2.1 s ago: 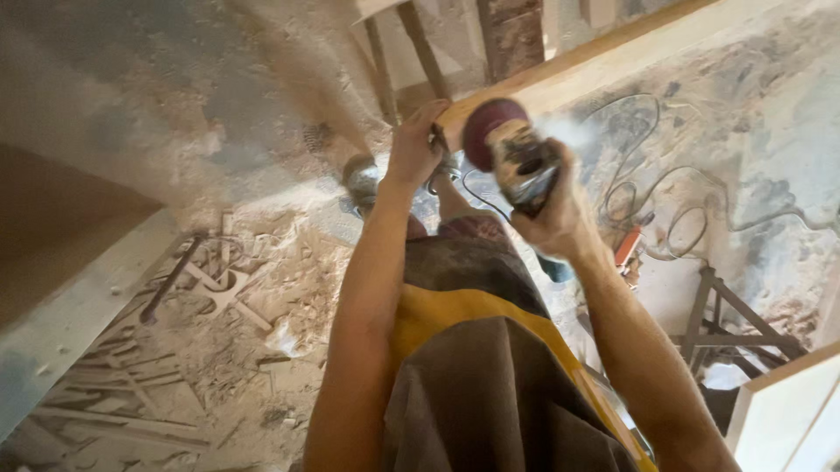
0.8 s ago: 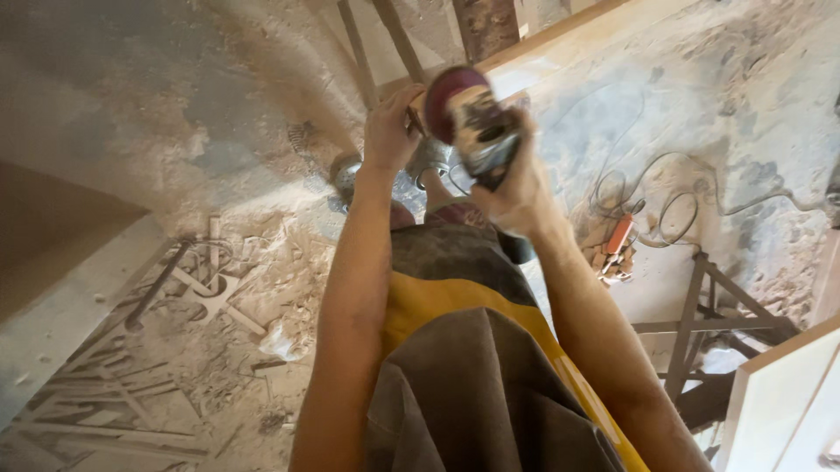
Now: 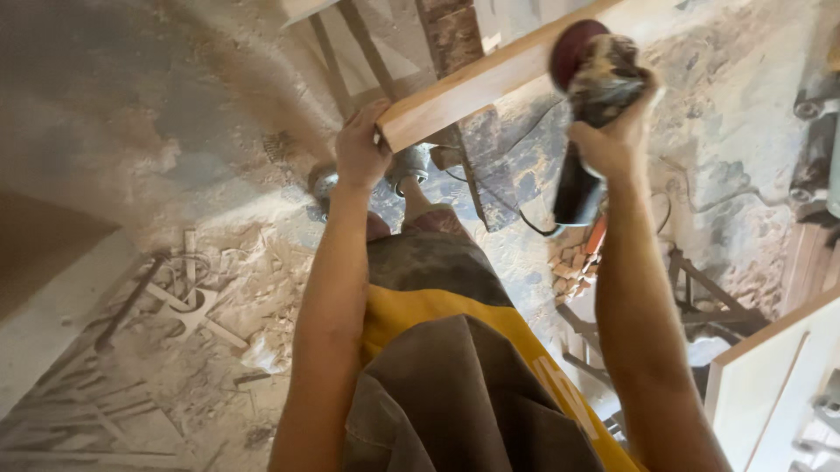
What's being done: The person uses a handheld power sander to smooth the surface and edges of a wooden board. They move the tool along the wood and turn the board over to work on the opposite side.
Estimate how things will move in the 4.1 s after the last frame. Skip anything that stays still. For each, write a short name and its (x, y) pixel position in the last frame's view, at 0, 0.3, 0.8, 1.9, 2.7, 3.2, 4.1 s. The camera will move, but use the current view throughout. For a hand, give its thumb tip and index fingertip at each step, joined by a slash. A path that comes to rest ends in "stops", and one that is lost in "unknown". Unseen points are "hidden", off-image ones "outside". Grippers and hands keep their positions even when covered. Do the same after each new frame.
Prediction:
handheld power sander with maroon disc: (598, 100) (485, 144) (626, 103) (597, 74) outside (615, 59) (750, 13)
long narrow wooden board: (514, 72) (522, 70) (520, 72) (515, 71) (549, 39) (504, 65) (538, 42)
left hand: (387, 129)/(386, 103) (383, 131)/(386, 102) (381, 133)/(382, 106) (382, 103)/(385, 113) (351, 117)/(360, 123) (352, 117)/(363, 120) (338, 122)/(347, 122)
right hand: (578, 127)/(642, 67) (489, 184)/(524, 119) (609, 130)/(668, 73) (593, 111)/(636, 38) (717, 26)/outside (605, 94)/(655, 17) (730, 46)/outside

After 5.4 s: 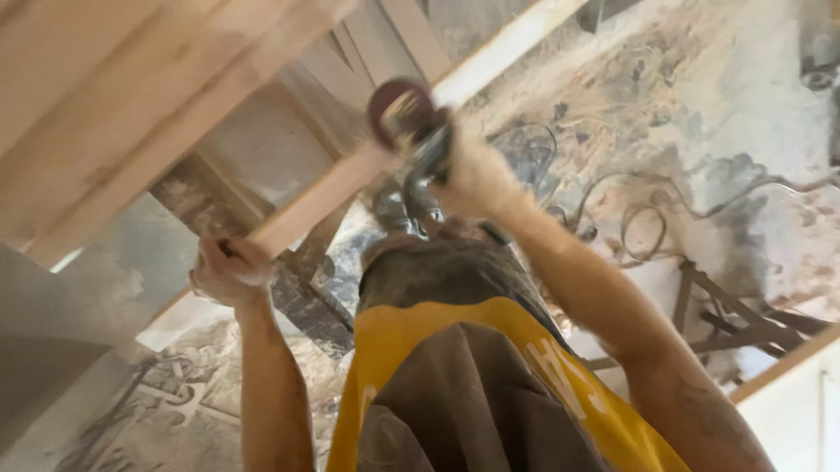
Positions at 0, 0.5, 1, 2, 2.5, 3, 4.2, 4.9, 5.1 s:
handheld power sander with maroon disc: (425, 147) (621, 25) (531, 94) (592, 70) outside outside outside outside outside
long narrow wooden board: (361, 168) (384, 159) (383, 159) (387, 150) (427, 119) (415, 130) (401, 139) (445, 108) (436, 115)
left hand: (227, 247)/(225, 240) (222, 251)/(231, 252) (224, 249)/(228, 258) (228, 235)/(235, 252) (335, 141)/(335, 166) (332, 148)/(334, 161) (334, 158)/(343, 167) (328, 169)/(337, 176) (327, 164)/(335, 174)
right hand: (431, 180)/(449, 105) (606, 61)/outside (523, 130)/(571, 65) (583, 102)/(635, 36) (685, 15)/outside (646, 29)/outside (676, 15)/outside outside outside

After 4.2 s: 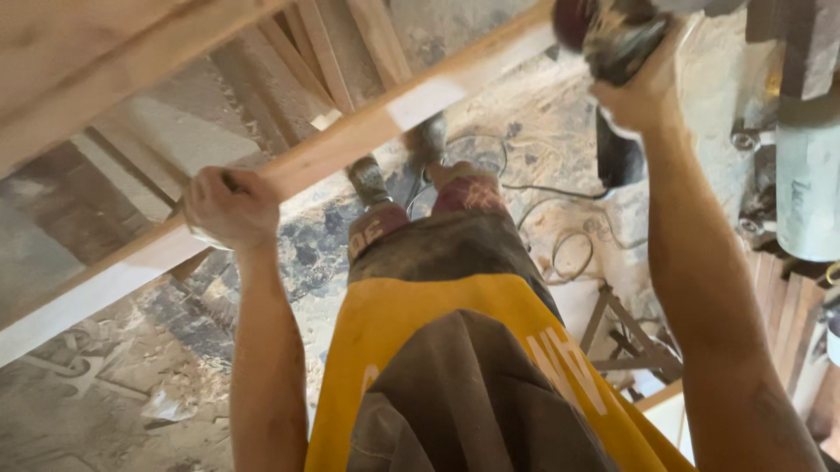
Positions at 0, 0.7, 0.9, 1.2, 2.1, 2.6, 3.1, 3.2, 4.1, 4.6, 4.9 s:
handheld power sander with maroon disc: (619, 55) outside (671, 16) (546, 86) (688, 37) outside (728, 56) outside (598, 43) outside outside
long narrow wooden board: (308, 164) (369, 130) (358, 136) (337, 146) (352, 135) (421, 99) (422, 94) (420, 97) (427, 95) (488, 57) (571, 7)
left hand: (225, 178)/(235, 189) (218, 189)/(228, 197) (217, 182)/(226, 194) (218, 180)/(230, 188) (243, 161)/(248, 177) (339, 96)/(342, 115) (354, 90)/(352, 107) (358, 87)/(355, 105) (357, 91)/(357, 108) (430, 47)/(418, 68) outside/(513, 17)
right hand: (605, 86)/(671, 13) (714, 14)/outside (648, 50)/outside (531, 118)/(587, 58) (664, 61)/outside outside outside outside (610, 88)/(637, 11) outside outside

